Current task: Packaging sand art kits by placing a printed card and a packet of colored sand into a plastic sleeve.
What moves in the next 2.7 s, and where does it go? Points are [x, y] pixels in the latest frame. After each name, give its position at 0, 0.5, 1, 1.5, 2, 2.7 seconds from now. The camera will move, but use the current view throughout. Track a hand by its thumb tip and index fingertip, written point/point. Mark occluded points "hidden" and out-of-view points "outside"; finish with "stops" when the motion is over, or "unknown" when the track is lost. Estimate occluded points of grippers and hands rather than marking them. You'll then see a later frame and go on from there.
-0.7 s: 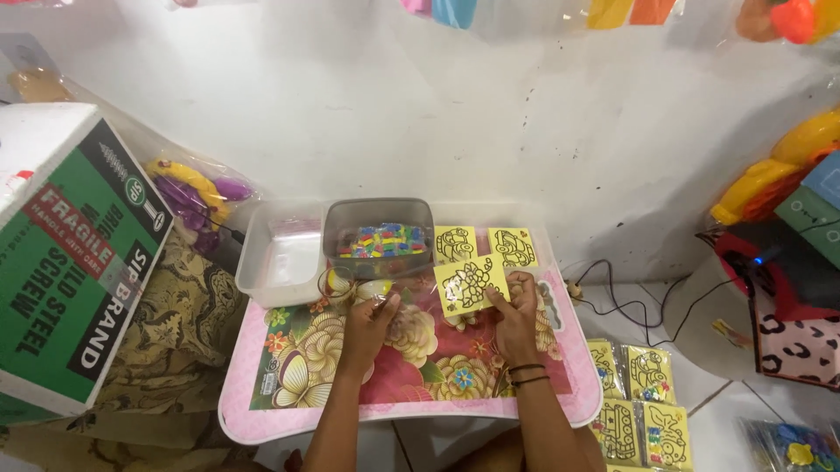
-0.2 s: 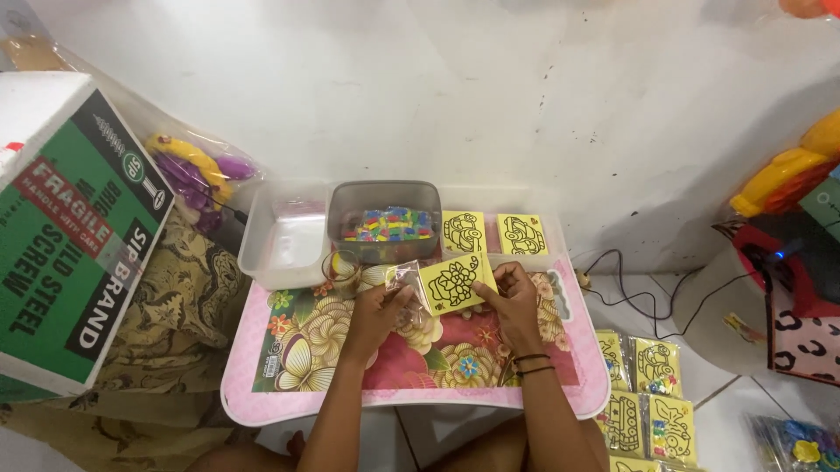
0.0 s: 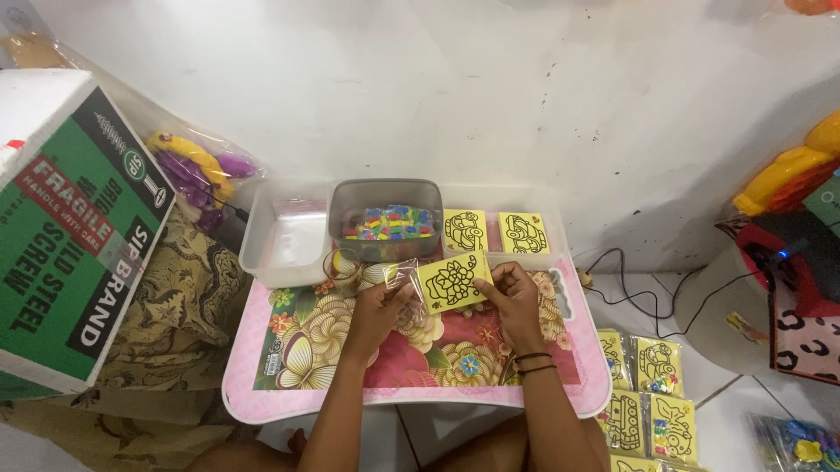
yellow card with flower drawing: [455, 282] [443, 280] [433, 283] [425, 290] stops
clear plastic sleeve: [406, 286] [437, 280] [454, 283] [467, 287] [468, 283] [470, 279]
left hand: [416, 286]/[423, 297] [420, 298]/[416, 295] [419, 299]/[416, 288] stops
right hand: [476, 279]/[492, 275] [479, 280]/[482, 275] [469, 289]/[470, 269] [463, 296]/[458, 275] [479, 276]/[465, 294] [488, 283]/[489, 302]

